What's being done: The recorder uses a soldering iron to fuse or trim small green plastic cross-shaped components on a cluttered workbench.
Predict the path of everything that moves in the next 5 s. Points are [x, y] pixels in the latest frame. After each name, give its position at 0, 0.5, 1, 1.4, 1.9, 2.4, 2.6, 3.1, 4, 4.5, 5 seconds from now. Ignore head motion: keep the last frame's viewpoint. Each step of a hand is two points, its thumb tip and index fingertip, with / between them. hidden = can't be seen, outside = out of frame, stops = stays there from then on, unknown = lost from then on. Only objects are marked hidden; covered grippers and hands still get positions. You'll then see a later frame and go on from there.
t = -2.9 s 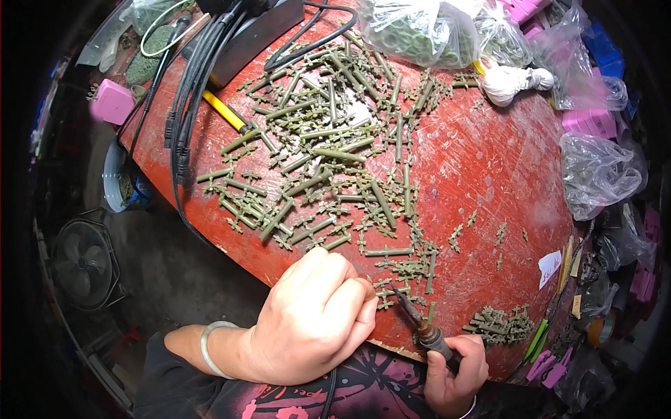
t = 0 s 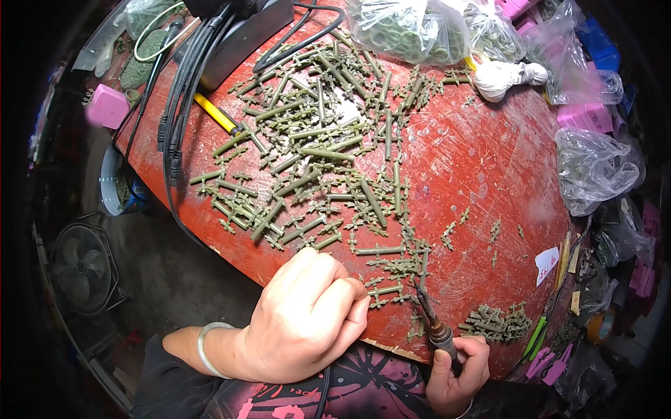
soldering iron: hidden [454, 338] [443, 331] [443, 345] [420, 341] [419, 340] [419, 340] [430, 343] [496, 371] [494, 369] [493, 365]
green plastic sprue with crosses: [385, 291] [384, 298] [369, 287] [375, 288] [376, 287] [376, 288] [377, 289] [378, 290] [489, 324] [491, 315] [492, 314]
left hand: [356, 299]/[353, 293] [352, 306]/[354, 300] [347, 304]/[356, 303] [352, 299]/[358, 310] [350, 300]/[365, 306] [351, 301]/[366, 305] [351, 300]/[366, 306] [352, 300]/[360, 305] [467, 328]/[468, 321] [477, 314]/[469, 306] [477, 313]/[469, 305]

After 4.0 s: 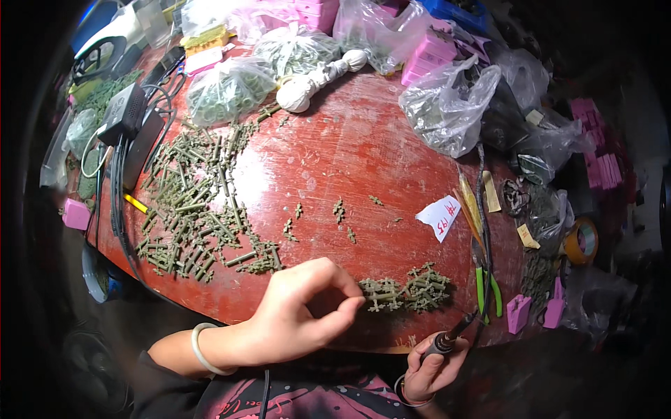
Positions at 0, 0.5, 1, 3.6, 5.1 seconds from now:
soldering iron: [445, 341] [442, 339] [437, 336] [370, 331] [368, 329]
green plastic sprue with crosses: [382, 295] [374, 286] [374, 284] hidden hidden
left hand: [355, 304]/[349, 297] [350, 287]/[341, 283] [350, 287]/[340, 282] unknown
right hand: [437, 354]/[435, 341] [433, 353]/[434, 338] [428, 348]/[433, 335] [361, 347]/[388, 332] [362, 345]/[386, 331]

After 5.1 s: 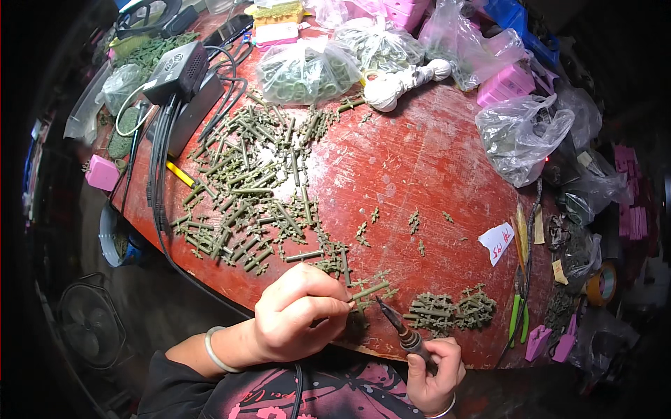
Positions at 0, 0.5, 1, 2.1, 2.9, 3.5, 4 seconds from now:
soldering iron: [410, 339] [409, 338] [409, 339] [487, 357] [480, 362] [475, 366] [428, 353]
green plastic sprue with crosses: [369, 291] [369, 291] hidden [456, 311] [479, 304] hidden hidden
right hand: [401, 354]/[427, 343] [400, 354]/[427, 342] [401, 354]/[426, 342] [474, 370]/[471, 355] unknown

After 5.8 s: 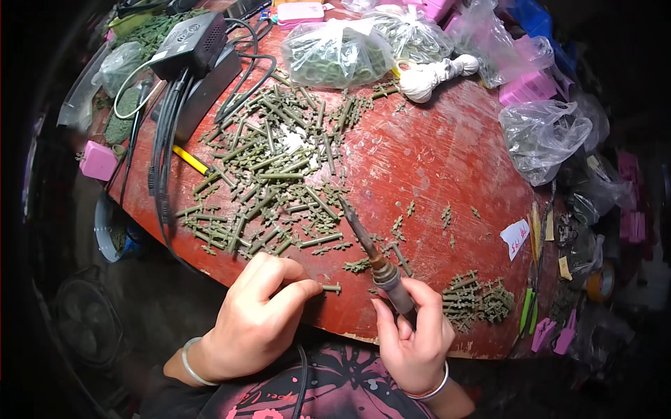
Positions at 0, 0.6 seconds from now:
soldering iron: [384, 272] [359, 250]
right hand: [379, 304]/[402, 281] [364, 279]/[377, 256]

